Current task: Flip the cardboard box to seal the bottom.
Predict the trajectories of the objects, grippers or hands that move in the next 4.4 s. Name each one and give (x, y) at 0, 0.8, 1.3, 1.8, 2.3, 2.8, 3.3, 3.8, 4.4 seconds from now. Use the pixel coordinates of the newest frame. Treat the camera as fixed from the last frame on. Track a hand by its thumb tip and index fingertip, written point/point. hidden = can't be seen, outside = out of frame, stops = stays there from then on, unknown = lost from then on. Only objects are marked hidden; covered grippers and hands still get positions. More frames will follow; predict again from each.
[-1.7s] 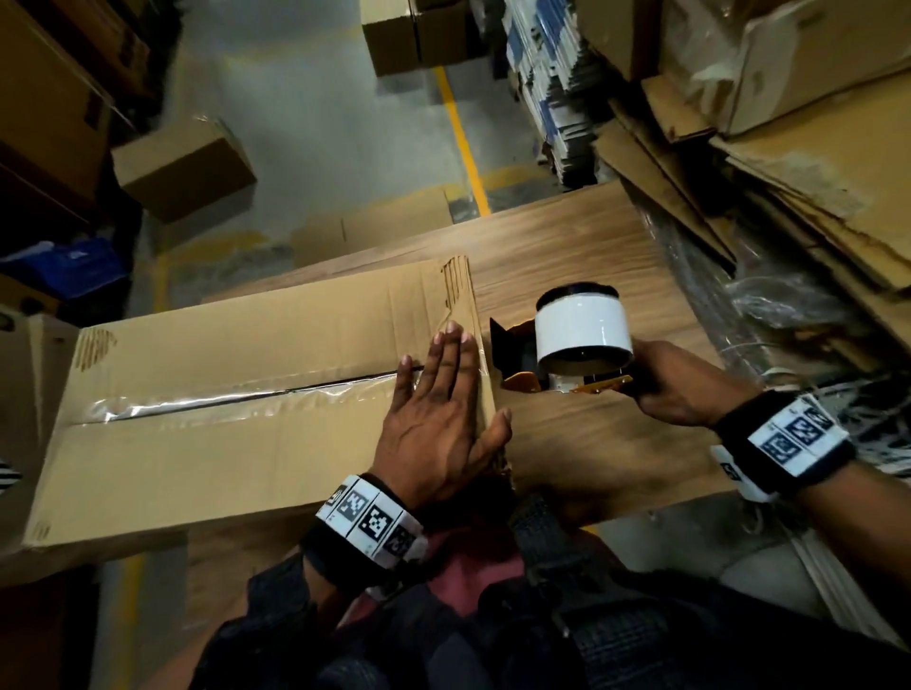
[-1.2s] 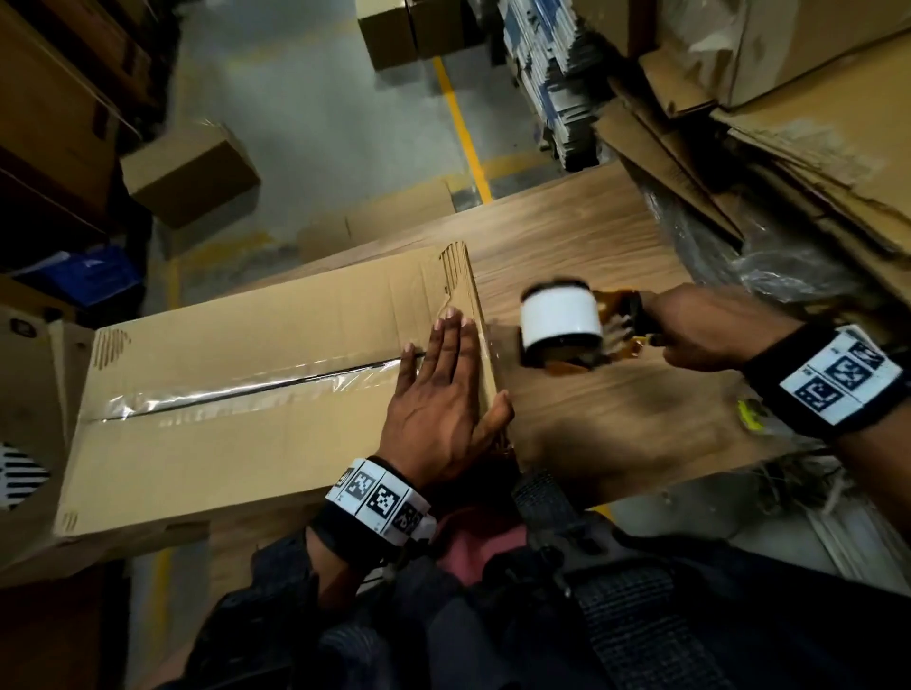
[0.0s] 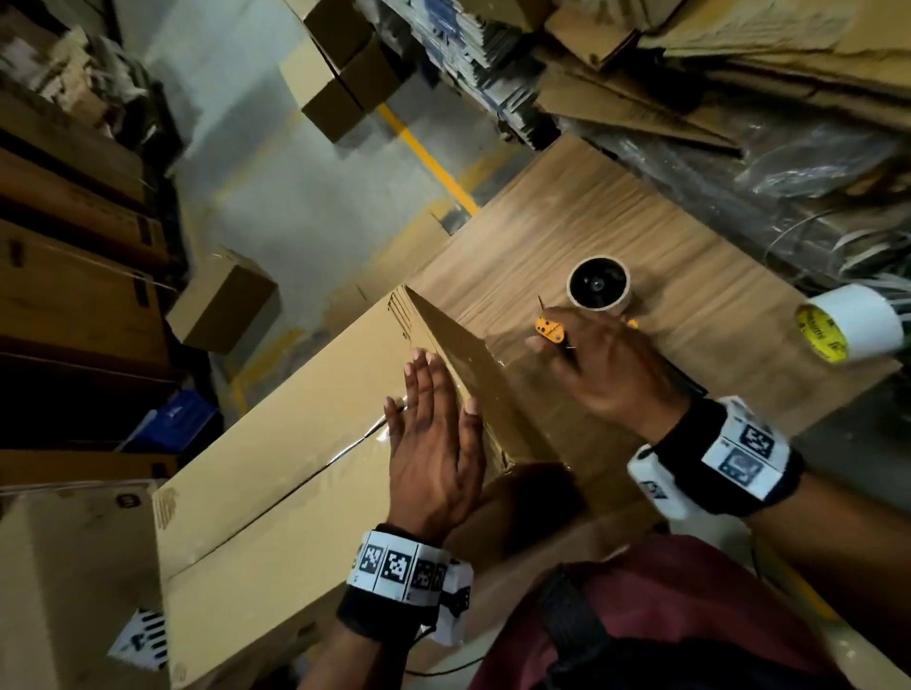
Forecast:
long brown cardboard box: (313, 484) (295, 499) (298, 499) (297, 502) (301, 504) (278, 514) (259, 523) (176, 579) (179, 597)
left hand: (466, 405)/(436, 356) (442, 439)/(394, 384) (428, 467)/(381, 407) (357, 524)/(326, 459) (271, 562)/(250, 506) (238, 581)/(212, 536) (213, 602)/(185, 556) (105, 658)/(125, 615) (141, 637)/(200, 575)
right hand: (531, 343)/(536, 314) (439, 357)/(463, 307) (405, 380)/(425, 328) (401, 386)/(425, 343) (399, 378)/(420, 339) (255, 528)/(254, 470) (218, 576)/(236, 534) (161, 639)/(165, 592) outside/(174, 595)

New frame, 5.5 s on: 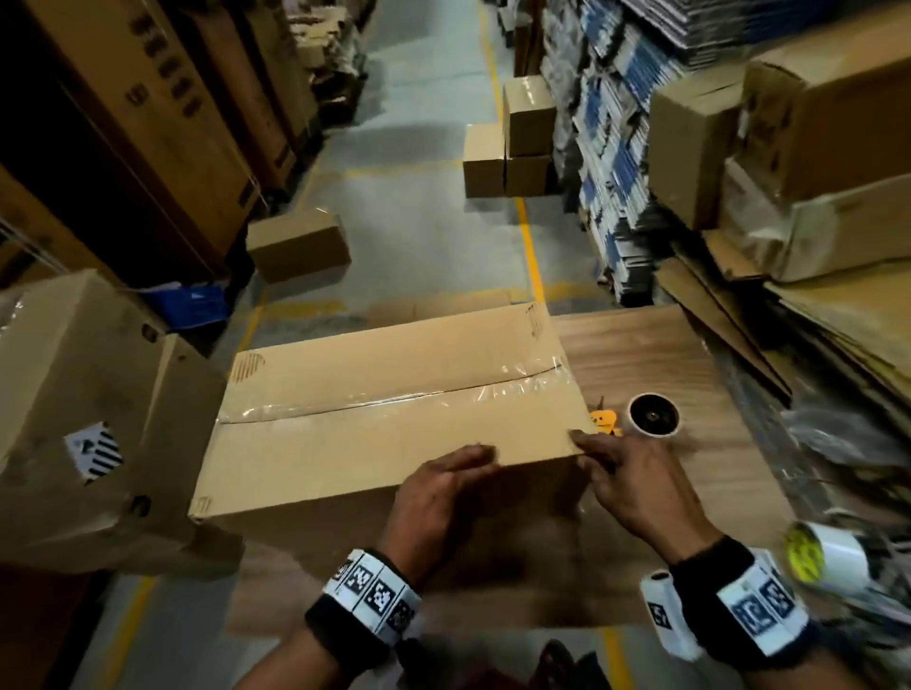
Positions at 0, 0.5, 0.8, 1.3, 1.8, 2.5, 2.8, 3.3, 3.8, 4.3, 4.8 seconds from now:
long brown cardboard box: (399, 420) (398, 377) (376, 358) (401, 359) stops
orange and black tape dispenser: (638, 424) (638, 424) (638, 424) (638, 424) (638, 424) (637, 440) (640, 444) (591, 394) (511, 345) (480, 339) (475, 339)
left hand: (485, 494)/(502, 462) (316, 444)/(340, 432) (337, 467)/(333, 432) (433, 479)/(403, 428) (450, 472)/(438, 430) (512, 469)/(478, 416) (538, 447)/(526, 418) (524, 396)/(464, 335) (454, 413)/(410, 355) (380, 384)/(369, 362) (403, 395)/(377, 372)
right hand: (579, 464)/(568, 439) (383, 524)/(391, 505) (425, 434)/(427, 403) (476, 448)/(483, 417) (499, 443)/(495, 405) (617, 481)/(629, 452) (632, 492)/(652, 496) (612, 463)/(604, 452) (540, 424)/(538, 407) (510, 422)/(511, 401) (498, 424)/(504, 404)

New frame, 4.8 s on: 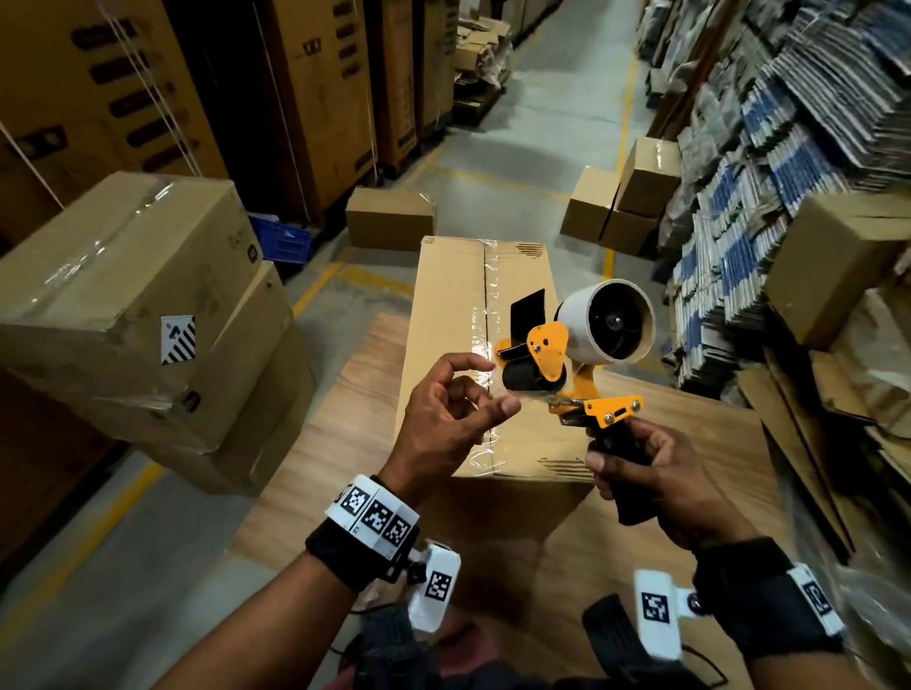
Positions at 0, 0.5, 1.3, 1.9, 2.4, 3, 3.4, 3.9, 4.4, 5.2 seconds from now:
orange and black tape dispenser: (587, 373) (584, 376) (580, 392) (554, 422) (500, 439) (491, 444) (502, 437) (503, 432) (561, 426) (646, 451)
left hand: (510, 399)/(488, 368) (494, 403)/(502, 399) (469, 434)/(470, 416) (363, 449)/(370, 443) (348, 459)/(351, 466) (386, 463)/(373, 480) (394, 463)/(388, 502) (415, 523)/(414, 450) (426, 529)/(423, 449) (430, 529)/(425, 451)
right hand: (589, 462)/(593, 445) (592, 460)/(594, 445) (588, 471)/(591, 441) (579, 495)/(571, 460) (542, 492)/(539, 465) (537, 493)/(518, 456) (537, 490)/(530, 470) (535, 490)/(530, 476) (614, 469)/(600, 452) (684, 496)/(679, 483)

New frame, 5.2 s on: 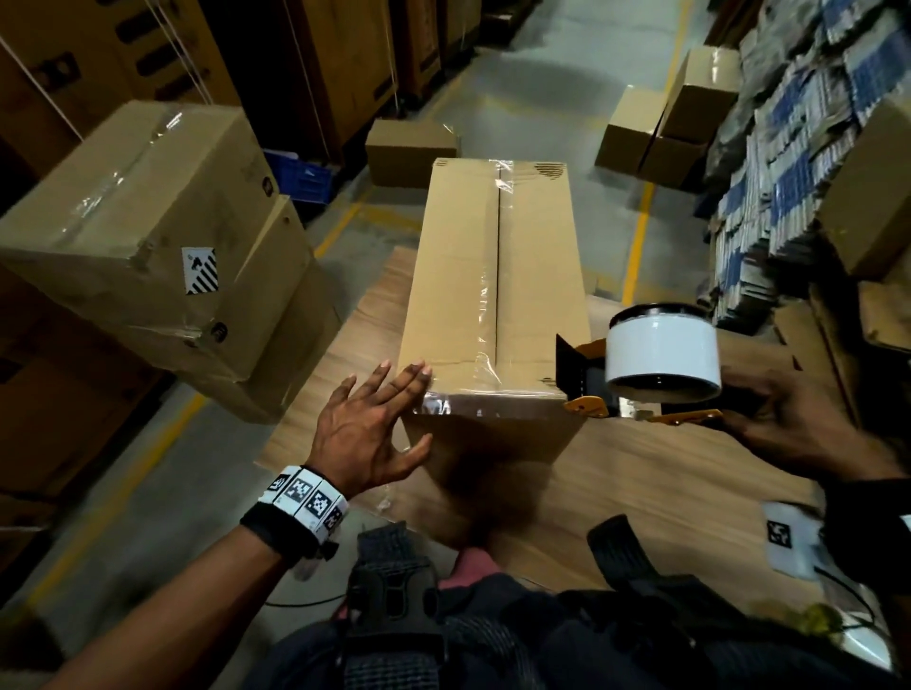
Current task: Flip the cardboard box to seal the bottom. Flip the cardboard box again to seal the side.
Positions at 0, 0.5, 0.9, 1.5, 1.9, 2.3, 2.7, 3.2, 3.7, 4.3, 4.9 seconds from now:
long brown cardboard box: (495, 299) (498, 299) (497, 298) (501, 299) (500, 299) (505, 299) (503, 302) (512, 292) (539, 295) (536, 295) (519, 293)
orange and black tape dispenser: (652, 373) (650, 379) (643, 377) (635, 377) (666, 375) (716, 384) (650, 396) (665, 437) (649, 450) (661, 456) (661, 456)
left hand: (430, 441)/(427, 369) (447, 437)/(431, 369) (542, 436)/(503, 371) (611, 469)/(557, 386) (603, 468)/(558, 380) (606, 467)/(560, 380) (608, 467)/(558, 383) (614, 461)/(559, 388) (638, 454)/(581, 391) (632, 443)/(579, 398) (621, 444)/(576, 396)
right hand: (682, 411)/(679, 398) (684, 426)/(677, 409) (682, 425)/(690, 414) (676, 429)/(681, 412) (732, 417)/(721, 399) (771, 433)/(767, 422) (715, 439)/(696, 428) (711, 496)/(707, 495) (678, 496)/(697, 510) (614, 390)/(602, 401) (591, 397)/(599, 418)

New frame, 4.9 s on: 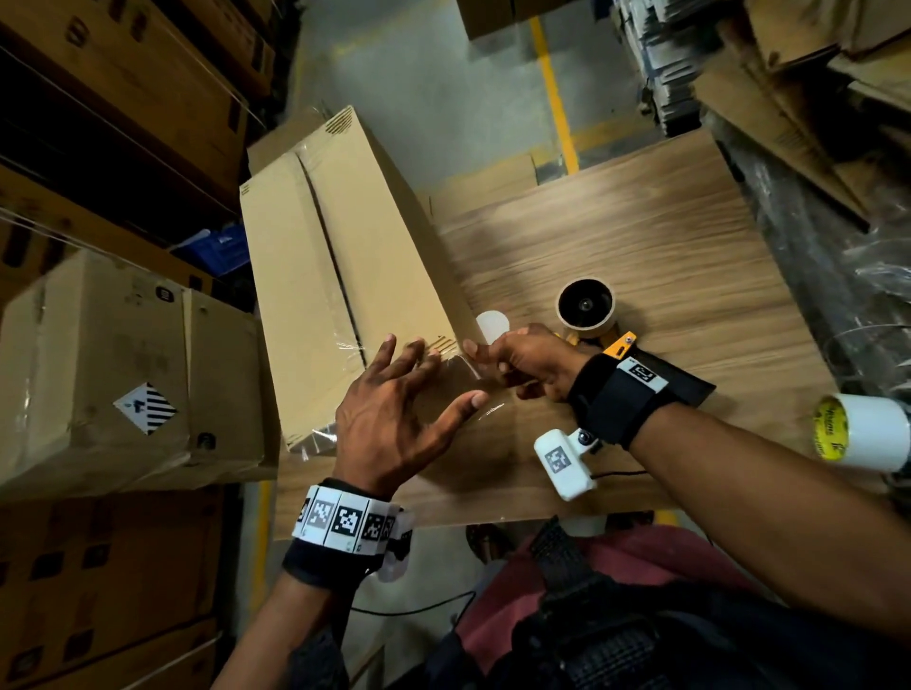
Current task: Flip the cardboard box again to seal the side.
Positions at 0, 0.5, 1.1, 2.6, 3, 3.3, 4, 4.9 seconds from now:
long brown cardboard box: (349, 285) (349, 286) (353, 328) (332, 336) (317, 335) (301, 334) (284, 323) (281, 324)
left hand: (476, 393)/(439, 357) (417, 364)/(428, 350) (404, 369)/(419, 356) (379, 370)/(392, 341) (295, 385)/(310, 363) (269, 437)/(288, 405) (298, 447)/(300, 398) (304, 445)/(294, 402)
right hand: (462, 345)/(489, 355) (479, 354)/(472, 343) (475, 360)/(482, 346) (451, 356)/(449, 316) (414, 363)/(410, 314) (396, 395)/(414, 310) (309, 436)/(322, 355) (333, 454)/(315, 374)

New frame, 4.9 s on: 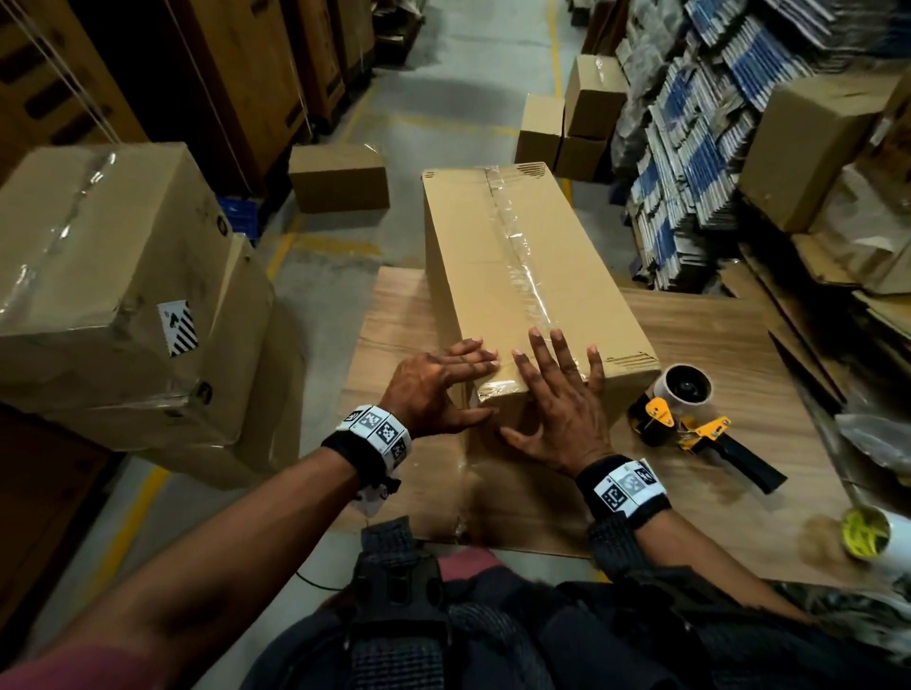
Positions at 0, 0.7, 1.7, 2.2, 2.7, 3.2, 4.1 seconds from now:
long brown cardboard box: (527, 292) (530, 289) (508, 284) (488, 296) (486, 313) (470, 337) (464, 326)
left hand: (494, 409)/(495, 365) (502, 393)/(509, 373) (463, 368)/(447, 328) (472, 379)/(425, 335) (470, 340)/(415, 313) (491, 341)/(436, 307) (561, 385)/(514, 356)
right hand: (500, 431)/(522, 348) (554, 391)/(549, 353) (509, 418)/(495, 392) (540, 327)/(529, 296) (544, 309)/(545, 288) (602, 308)/(616, 289) (611, 394)/(576, 342)

